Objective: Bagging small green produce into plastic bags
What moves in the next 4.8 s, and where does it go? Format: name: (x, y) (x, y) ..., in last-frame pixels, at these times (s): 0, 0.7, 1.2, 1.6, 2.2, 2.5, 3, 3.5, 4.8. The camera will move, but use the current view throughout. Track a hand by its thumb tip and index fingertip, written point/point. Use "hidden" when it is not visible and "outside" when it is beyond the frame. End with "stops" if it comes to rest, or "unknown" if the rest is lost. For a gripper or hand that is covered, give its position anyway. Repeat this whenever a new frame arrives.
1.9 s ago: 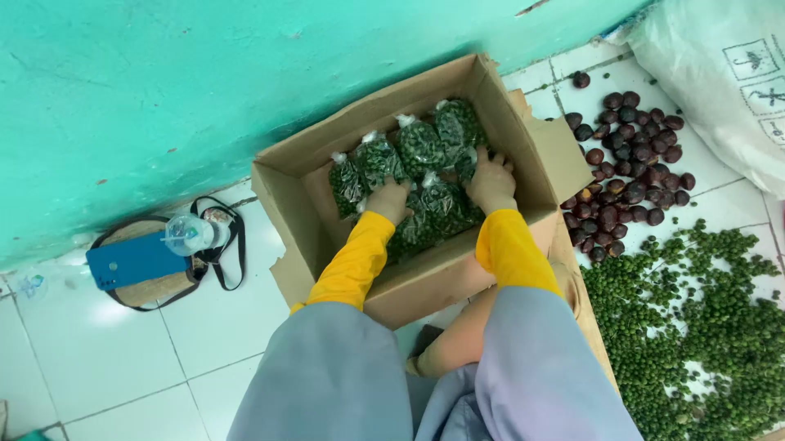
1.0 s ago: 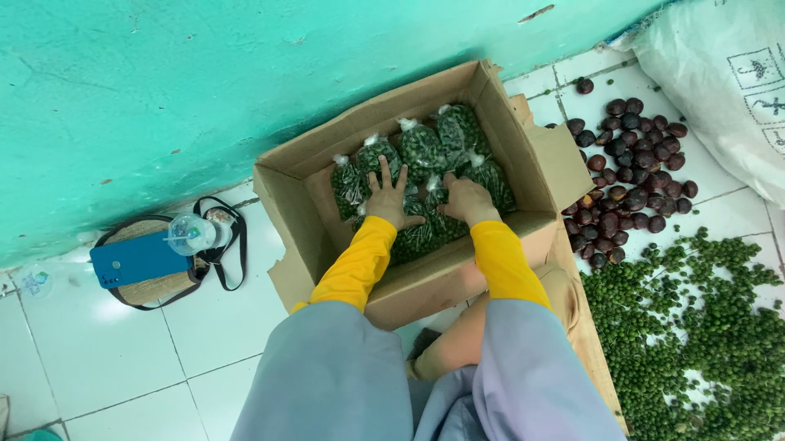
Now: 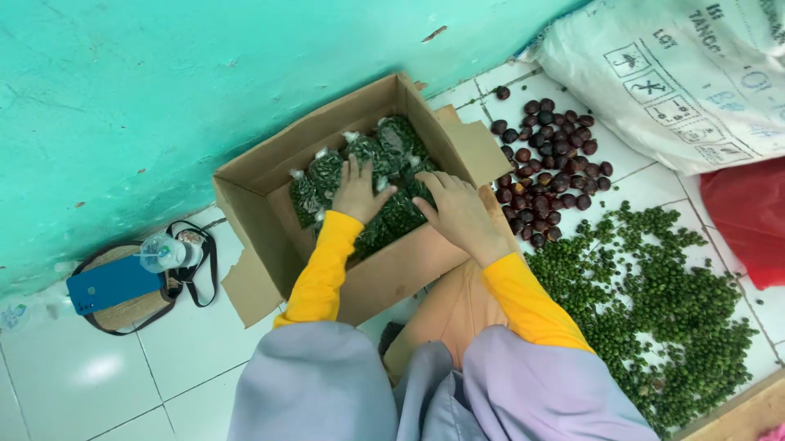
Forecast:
small clear plastic bag: hidden hidden hidden hidden hidden outside outside outside (698, 349)
left hand: (396, 187)/(369, 162) (692, 277)/(673, 230) outside/(769, 397) outside outside outside outside (751, 416)/(745, 416) (697, 318)/(705, 314)
right hand: (416, 199)/(419, 176) (755, 339)/outside outside outside outside outside outside outside (728, 366)/(705, 339)

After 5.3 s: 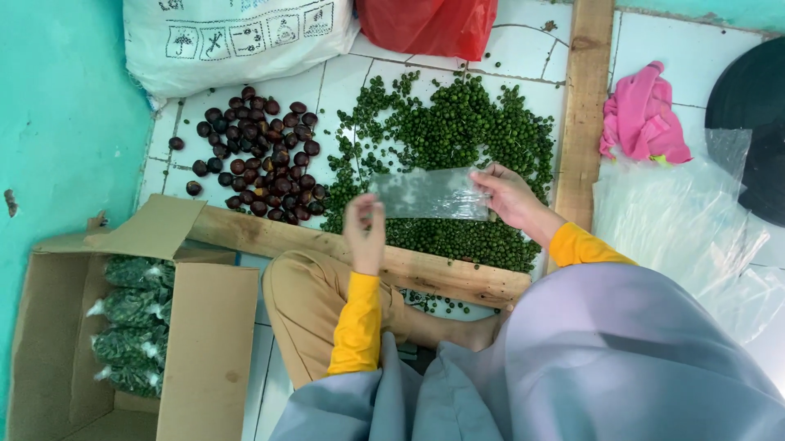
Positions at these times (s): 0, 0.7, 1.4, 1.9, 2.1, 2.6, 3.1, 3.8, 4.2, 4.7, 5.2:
small clear plastic bag: (427, 195) (414, 204) (438, 196) (435, 202) (410, 199) (370, 209) (369, 208) (374, 214) (374, 213) (397, 207) (428, 215)
left hand: (379, 202)/(374, 194) (415, 210)/(417, 208) (433, 210)/(436, 210) (438, 203)/(440, 203) (436, 207)/(434, 208) (395, 209)/(379, 206) (388, 212)/(381, 213) (396, 218)/(390, 219) (395, 216)/(388, 215) (412, 203)/(401, 205) (455, 197)/(450, 201)
right hand: (471, 173)/(479, 177) (448, 200)/(442, 197) (459, 206)/(451, 195) (450, 204)/(449, 211) (450, 198)/(454, 208) (491, 178)/(513, 139) (456, 198)/(450, 177) (437, 169)/(437, 154) (478, 193)/(468, 179) (511, 183)/(503, 181) (475, 215)/(471, 203)

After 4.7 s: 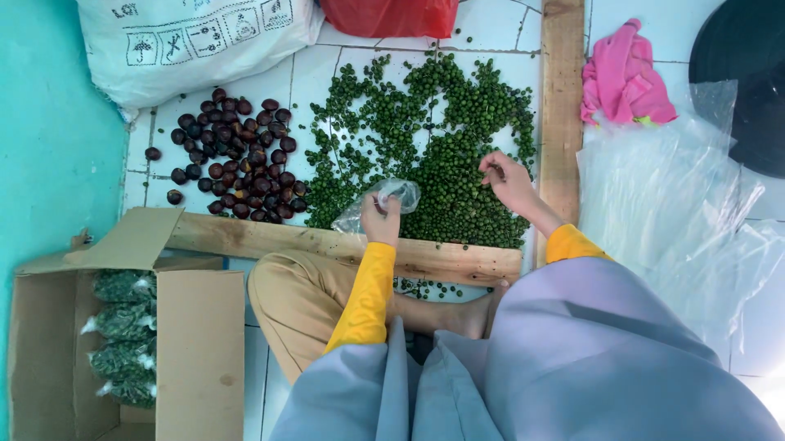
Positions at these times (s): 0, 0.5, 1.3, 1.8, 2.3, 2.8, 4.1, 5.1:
small clear plastic bag: (379, 205) (409, 210) (414, 204) (394, 197) (415, 198) (427, 192) (395, 197) (422, 201)
left hand: (394, 198)/(384, 202) (435, 189)/(430, 193) (402, 193)/(397, 200) (386, 198)/(377, 204) (413, 205)/(405, 210) (425, 196)/(415, 204) (397, 201)/(380, 195) (427, 206)/(420, 200)
right hand: (490, 169)/(481, 167) (453, 205)/(448, 194) (457, 157)/(445, 147) (485, 185)/(473, 175) (490, 163)/(480, 160) (476, 161)/(466, 165) (498, 180)/(491, 177) (446, 204)/(433, 185)

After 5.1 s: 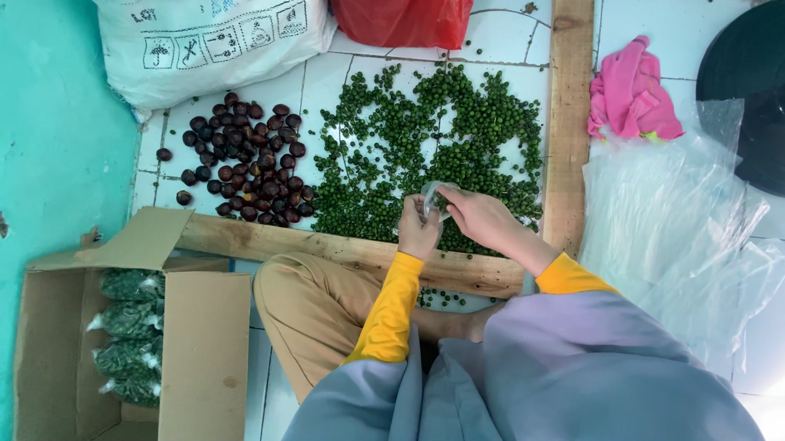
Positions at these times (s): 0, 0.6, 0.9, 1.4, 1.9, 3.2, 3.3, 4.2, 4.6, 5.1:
small clear plastic bag: (429, 203) (430, 214) (429, 198) (447, 197) (453, 207) (437, 208) (438, 217) (408, 220) (408, 217) (412, 208)
left hand: (433, 209)/(427, 203) (421, 200)/(425, 201) (411, 195)/(411, 195) (433, 207)/(433, 203) (455, 218)/(441, 212) (442, 214)/(427, 205) (430, 214)/(423, 209) (426, 214)/(430, 207) (420, 216)/(424, 220) (421, 218)/(424, 196)
right hand: (453, 206)/(441, 188) (447, 230)/(448, 213) (458, 181)/(452, 163) (465, 194)/(461, 186) (466, 207)/(464, 208) (446, 203)/(437, 220) (448, 206)/(439, 226) (490, 200)/(491, 196) (499, 178)/(488, 182) (491, 174)/(485, 179)

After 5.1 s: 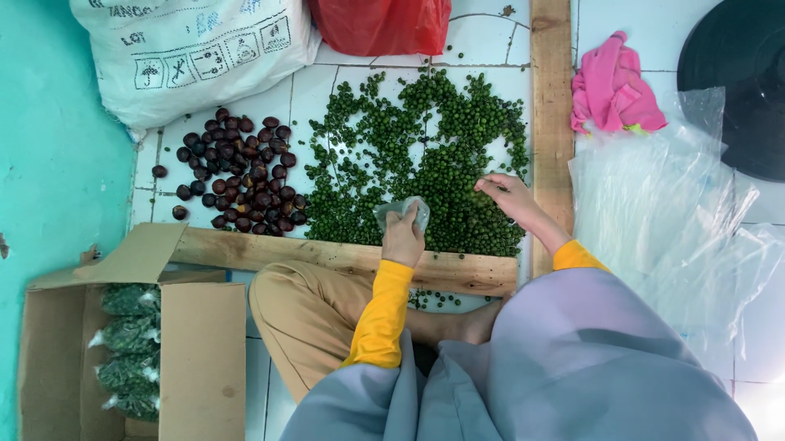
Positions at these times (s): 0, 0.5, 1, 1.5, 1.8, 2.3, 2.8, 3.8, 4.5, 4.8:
small clear plastic bag: (404, 216) (418, 218) (381, 221) (409, 226) (414, 224) (401, 221) (385, 228) (408, 224) (378, 221) (394, 217)
left hand: (413, 226)/(415, 204) (447, 226)/(439, 200) (388, 218)/(381, 218) (424, 233)/(417, 221) (441, 225)/(433, 209) (416, 226)/(401, 205) (388, 227)/(385, 215) (430, 239)/(419, 200) (366, 218)/(365, 217) (393, 211)/(388, 210)
right hand: (478, 179)/(473, 184) (448, 211)/(443, 206) (461, 219)/(454, 200) (465, 197)/(461, 203) (455, 205)/(449, 210) (448, 199)/(438, 197) (451, 214)/(448, 204) (432, 220)/(421, 205) (452, 230)/(443, 209) (462, 216)/(458, 213)

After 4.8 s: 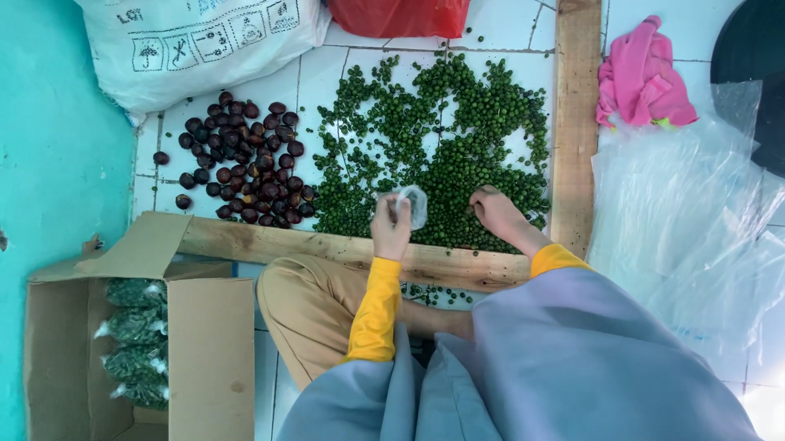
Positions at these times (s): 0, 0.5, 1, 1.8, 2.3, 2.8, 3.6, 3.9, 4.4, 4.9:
small clear plastic bag: (406, 207) (425, 207) (429, 208) (416, 208) (429, 211) (417, 210) (425, 208) (435, 209) (440, 208) (390, 208)
left hand: (405, 201)/(399, 199) (447, 198)/(445, 203) (428, 201)/(430, 200) (419, 203)/(417, 202) (444, 204)/(443, 203) (404, 207)/(405, 206) (434, 205)/(431, 204) (445, 203)/(443, 201) (436, 202)/(439, 202) (371, 204)/(373, 201)
right hand: (475, 206)/(471, 203) (474, 194)/(472, 185) (448, 193)/(450, 185) (477, 189)/(474, 187) (457, 207)/(455, 204) (437, 205)/(434, 186) (489, 196)/(488, 188) (488, 196)/(480, 202) (472, 191)/(464, 185) (477, 208)/(460, 188)

